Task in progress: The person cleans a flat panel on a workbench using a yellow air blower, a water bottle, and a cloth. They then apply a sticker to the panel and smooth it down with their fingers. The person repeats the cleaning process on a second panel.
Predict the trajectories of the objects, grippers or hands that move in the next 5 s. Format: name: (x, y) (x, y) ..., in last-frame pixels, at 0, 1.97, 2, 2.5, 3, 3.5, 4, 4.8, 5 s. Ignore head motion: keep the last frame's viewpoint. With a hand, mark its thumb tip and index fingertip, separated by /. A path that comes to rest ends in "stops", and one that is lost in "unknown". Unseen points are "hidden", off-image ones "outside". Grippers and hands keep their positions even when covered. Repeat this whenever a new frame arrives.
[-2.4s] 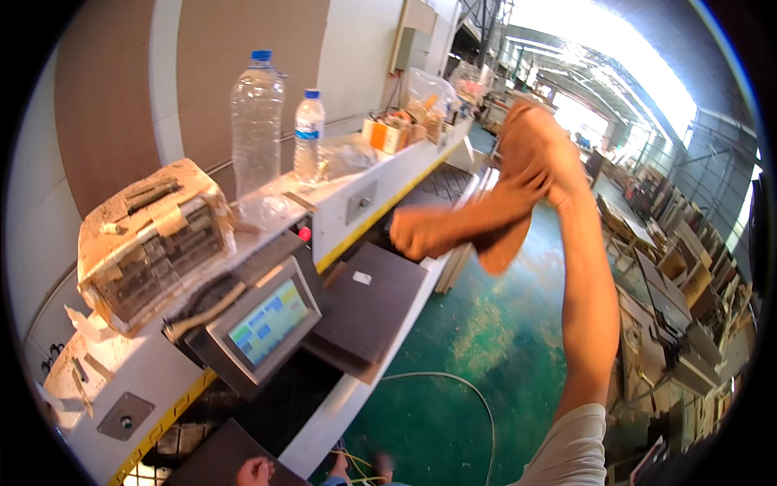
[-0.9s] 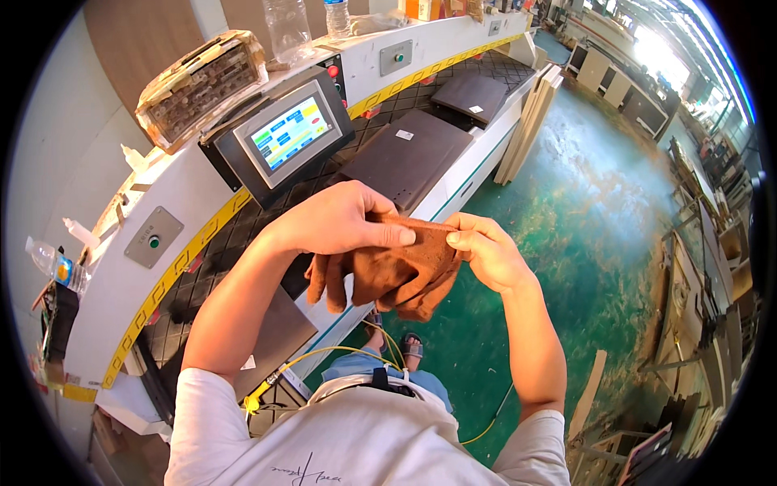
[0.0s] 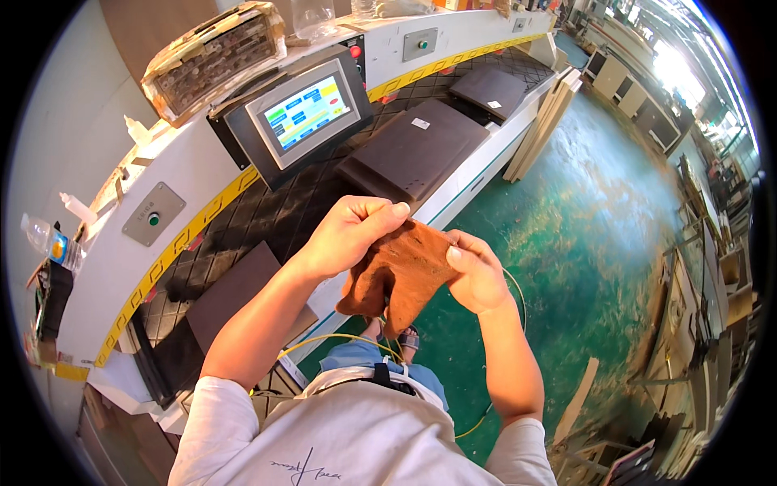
brown cloth: (398, 273) hidden hidden hidden hidden hidden hidden hidden (291, 294)
left hand: (404, 204)/(378, 239) (244, 245)/(245, 246) stops
right hand: (450, 252)/(431, 244) (298, 302)/(296, 299) (295, 300)/(293, 297) (284, 280)/(285, 278) (283, 284)/(284, 281) (282, 296)/(285, 294) (281, 272)/(282, 272) (287, 292)/(288, 289) (274, 264)/(273, 262)

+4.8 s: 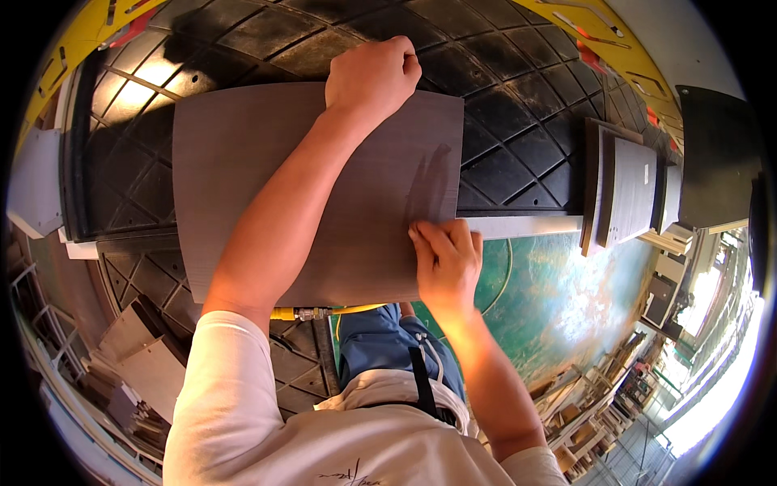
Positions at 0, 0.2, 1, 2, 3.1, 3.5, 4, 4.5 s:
brown cloth: hidden (456, 260) (460, 253) (614, 344) hidden hidden hidden hidden
yellow air blow gun: (282, 313) (282, 313) (282, 313) hidden (244, 329) (254, 320) (405, 399) (527, 341)
left hand: (408, 60)/(404, 58) (407, 59)/(404, 58) (409, 55)/(402, 52) (617, 344)/(631, 325) (279, 334)/(256, 306) (268, 310)/(263, 300) (403, 385)/(407, 378) (334, 261)/(348, 219)
right hand: (420, 213)/(422, 207) (434, 146)/(435, 139) (447, 153)/(447, 150) (621, 339)/(638, 302) (717, 247)/(719, 239) (394, 344)/(383, 327) (400, 386)/(369, 354) (509, 353)/(505, 344)

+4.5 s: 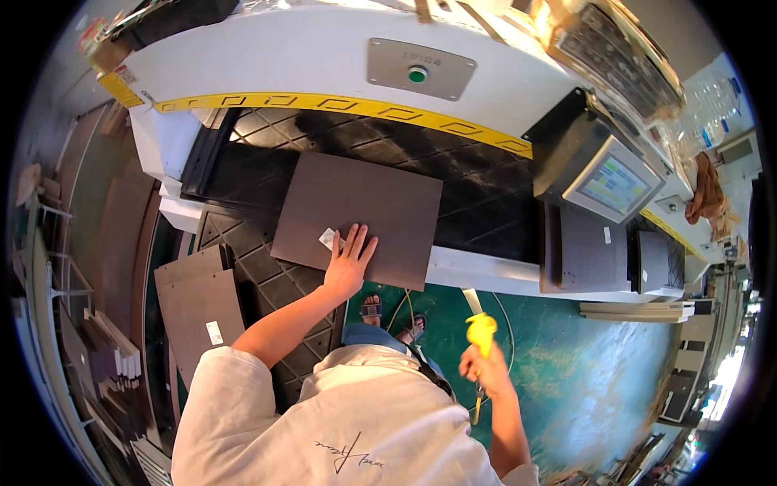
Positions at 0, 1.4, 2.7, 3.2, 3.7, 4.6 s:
dark brown wooden panel: (358, 219) (373, 179) (352, 231) (348, 231) (352, 231) (345, 226)
yellow air blow gun: (481, 330) (420, 317) (306, 346) (307, 354) stops
three-circle sticker: hidden (458, 187) (410, 212) stops
left hand: (359, 270)/(375, 239) (412, 158)/(373, 146) (364, 209)/(365, 195) (368, 215)/(366, 194) (397, 209)/(385, 185) (410, 209)/(409, 192)
right hand: (470, 345)/(467, 342) (410, 329)/(411, 314) (325, 366)/(333, 354) (300, 358)/(287, 341) (412, 278)/(421, 274) (401, 283)/(403, 282)

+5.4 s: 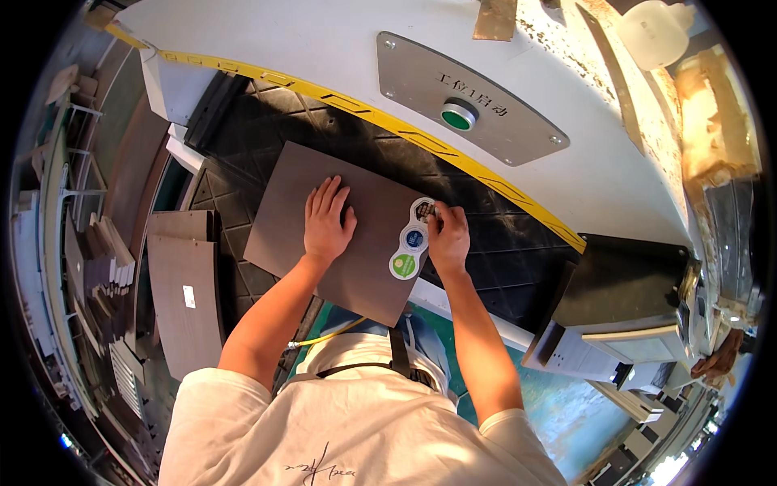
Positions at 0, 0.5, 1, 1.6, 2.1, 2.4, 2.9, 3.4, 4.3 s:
thin metal scraper blade: (617, 83) (617, 83) (617, 83) (617, 83) (611, 74) (626, 270) (427, 209) stops
left hand: (349, 207)/(346, 187) (350, 209)/(348, 187) (352, 208)/(349, 185) (413, 212)/(421, 192) (406, 220)/(414, 200) (402, 221)/(410, 204) (408, 192)/(412, 186) (419, 205)/(418, 201) (418, 206)/(418, 203)
right hand: (432, 217)/(436, 205) (433, 217)/(437, 204) (438, 237)/(444, 218) (519, 303)/(527, 277) (610, 164)/(638, 125) (604, 275)/(627, 274) (446, 214)/(448, 210) (442, 215)/(444, 214) (438, 213)/(439, 215)

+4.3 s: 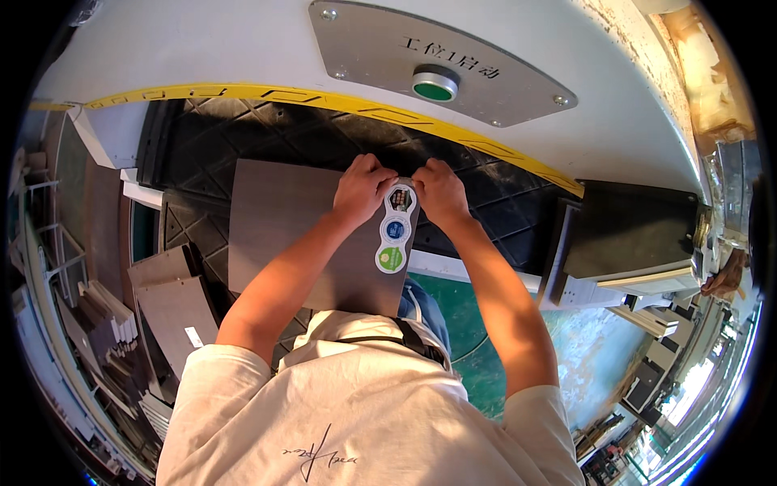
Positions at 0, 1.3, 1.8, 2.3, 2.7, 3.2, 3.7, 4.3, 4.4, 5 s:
thin metal scraper blade: (404, 180) (400, 183) (394, 187) (390, 190) (406, 183) (408, 181) (402, 184) (394, 190) (393, 191) (385, 200)
left hand: (394, 178)/(393, 175) (388, 183)/(389, 178) (381, 190)/(383, 185) (378, 195)/(380, 191) (395, 183)/(395, 180) (397, 181)/(396, 176) (389, 187)/(392, 181) (382, 193)/(385, 188) (382, 193)/(385, 188) (374, 206)/(377, 200)
right hand: (416, 180)/(417, 181) (414, 183)/(414, 184) (410, 186)/(405, 186) (406, 190)/(401, 189) (421, 180)/(418, 179) (421, 183)/(420, 183) (421, 188)/(416, 187) (411, 192)/(407, 190) (410, 192)/(407, 191) (398, 197)/(397, 196)

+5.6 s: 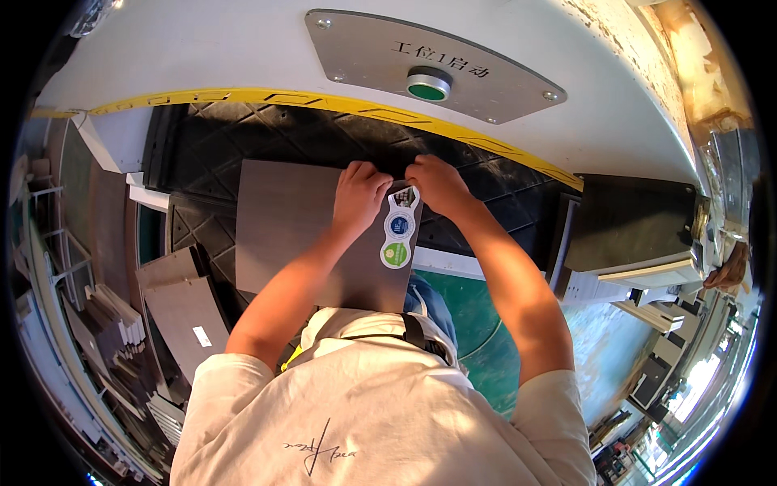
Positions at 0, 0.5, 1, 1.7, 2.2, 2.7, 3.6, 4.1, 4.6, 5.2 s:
left hand: (389, 181)/(388, 179) (402, 178)/(403, 175) (396, 186)/(398, 181) (402, 195)/(402, 184) (400, 196)/(404, 191) (407, 203)/(400, 200) (408, 191)/(414, 203) (409, 193)/(415, 206) (409, 196)/(416, 209) (409, 201)/(415, 212)

